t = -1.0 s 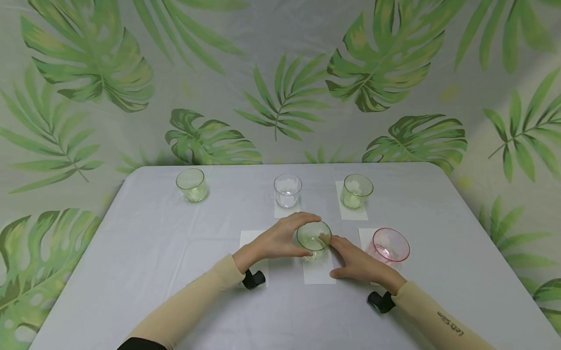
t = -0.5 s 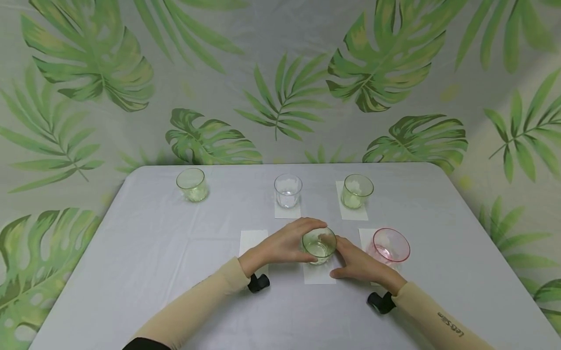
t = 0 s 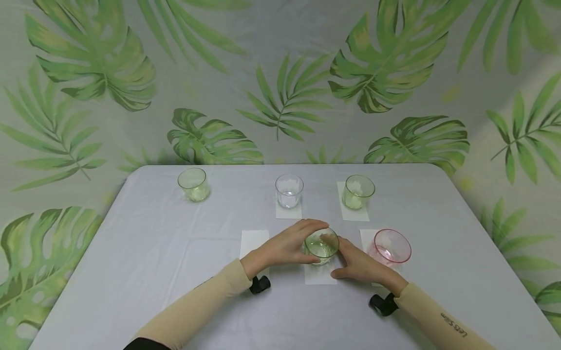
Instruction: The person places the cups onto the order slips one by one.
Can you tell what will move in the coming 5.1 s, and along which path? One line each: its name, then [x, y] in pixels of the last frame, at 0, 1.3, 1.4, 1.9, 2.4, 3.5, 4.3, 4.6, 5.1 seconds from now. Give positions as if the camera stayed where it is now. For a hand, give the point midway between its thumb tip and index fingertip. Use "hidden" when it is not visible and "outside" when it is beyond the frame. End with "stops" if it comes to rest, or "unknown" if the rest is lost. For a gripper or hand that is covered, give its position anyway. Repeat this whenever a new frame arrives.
left hand: [327, 243] [245, 190] [236, 186] [202, 178] [194, 177] [199, 176] [199, 177] [199, 179] [206, 183]
right hand: [329, 253] [329, 239] [327, 238] [301, 233] [275, 239] [265, 249] [267, 253] stops

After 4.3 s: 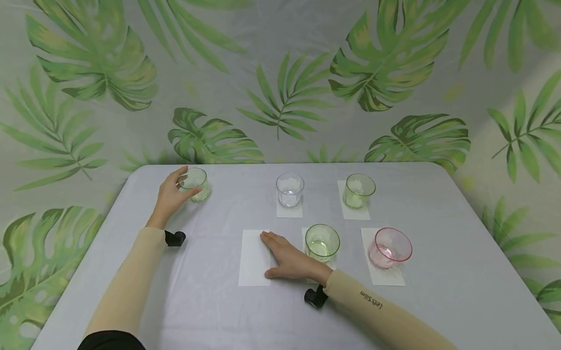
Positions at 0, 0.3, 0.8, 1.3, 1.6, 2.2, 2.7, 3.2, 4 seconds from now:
green glass cup: [195, 184] [196, 185] [201, 188] [210, 196] [216, 199] [230, 213] [240, 231] [249, 244] [251, 247]
left hand: [200, 177] [200, 178] [207, 182] [215, 189] [221, 193] [236, 208] [246, 224] [255, 239] [257, 242]

